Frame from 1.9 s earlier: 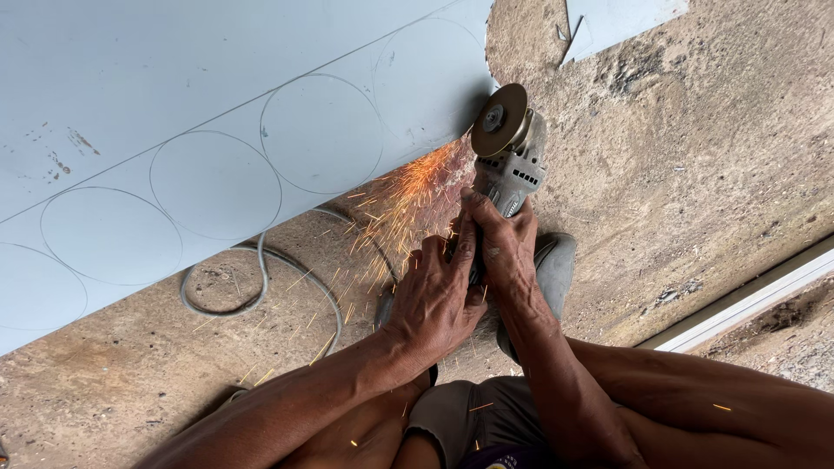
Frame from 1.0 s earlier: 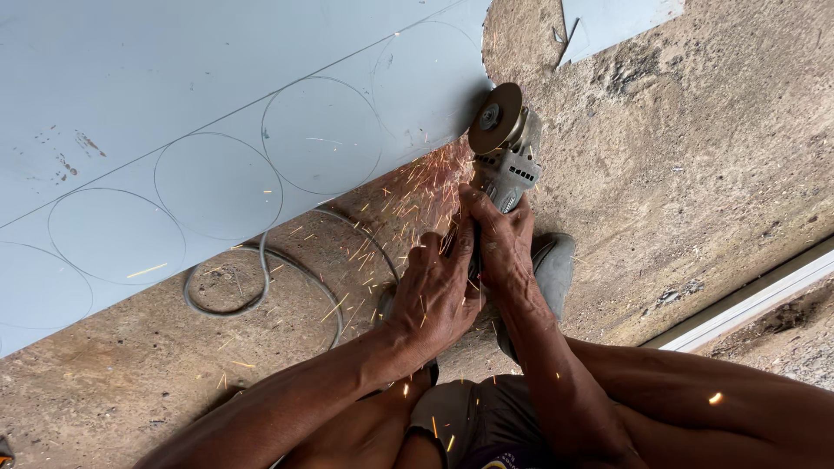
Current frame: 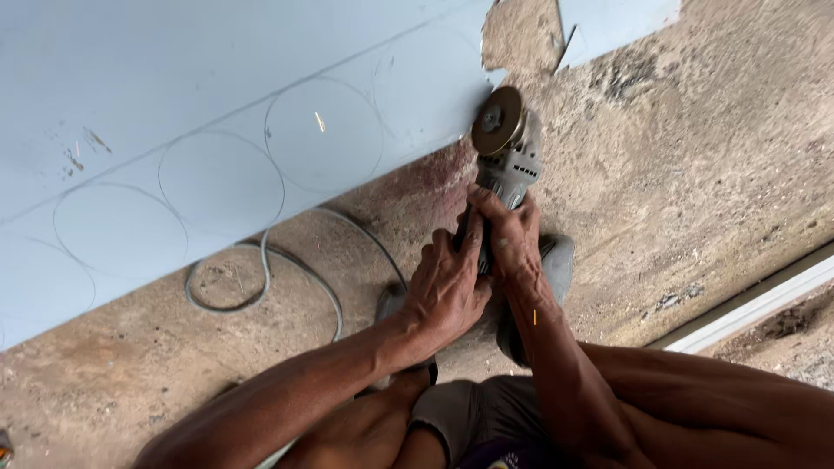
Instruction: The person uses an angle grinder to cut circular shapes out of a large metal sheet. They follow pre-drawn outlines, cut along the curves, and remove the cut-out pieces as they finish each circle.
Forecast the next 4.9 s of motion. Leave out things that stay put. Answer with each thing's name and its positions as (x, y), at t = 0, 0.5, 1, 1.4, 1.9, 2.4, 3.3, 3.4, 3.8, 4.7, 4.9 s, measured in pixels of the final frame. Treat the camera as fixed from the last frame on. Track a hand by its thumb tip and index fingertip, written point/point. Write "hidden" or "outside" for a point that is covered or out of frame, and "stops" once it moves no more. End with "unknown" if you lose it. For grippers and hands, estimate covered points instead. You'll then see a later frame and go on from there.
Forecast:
gray angle grinder: (504, 175) (524, 190) (517, 189) (516, 186) (515, 185) (515, 182) (515, 181) (515, 181) (511, 183) (530, 170) (528, 170)
left hand: (487, 287)/(472, 211) (504, 294)/(488, 224) (489, 292)/(477, 216) (489, 290)/(476, 213) (489, 289)/(475, 210) (487, 288)/(474, 213) (489, 289)/(475, 217) (502, 285)/(483, 239) (485, 288)/(470, 224) (509, 274)/(490, 204) (511, 274)/(489, 204)
right hand: (473, 194)/(493, 185) (491, 216)/(508, 197) (481, 209)/(496, 196) (480, 206)/(498, 191) (479, 205)/(499, 190) (478, 205)/(497, 188) (477, 204)/(505, 180) (477, 204)/(505, 180) (476, 206)/(501, 185) (495, 199)/(519, 171) (494, 199)/(517, 173)

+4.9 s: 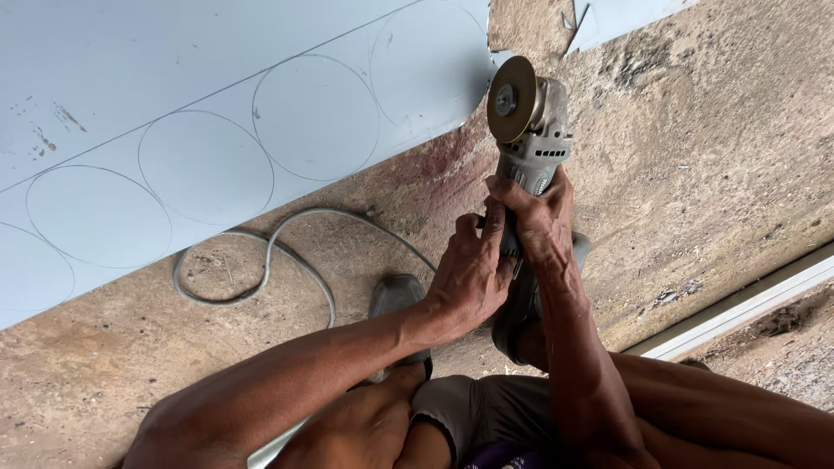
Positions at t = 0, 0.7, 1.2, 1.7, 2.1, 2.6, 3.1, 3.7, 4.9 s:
gray angle grinder: (530, 159) (527, 160) (527, 155) (524, 158) (528, 152) (533, 149) (547, 150) (536, 147) (559, 135)
left hand: (509, 266)/(489, 194) (493, 278)/(489, 240) (511, 264)/(490, 197) (509, 267)/(489, 198) (519, 259)/(496, 196) (516, 261)/(501, 198) (534, 257)/(512, 183) (531, 258)/(504, 184) (541, 247)/(519, 167)
right hand: (494, 188)/(519, 162) (490, 187)/(514, 161) (491, 183)/(511, 157) (488, 185)/(512, 159) (491, 182)/(513, 153) (495, 179)/(517, 146) (511, 178)/(530, 151) (501, 181)/(524, 146) (519, 162)/(534, 134)

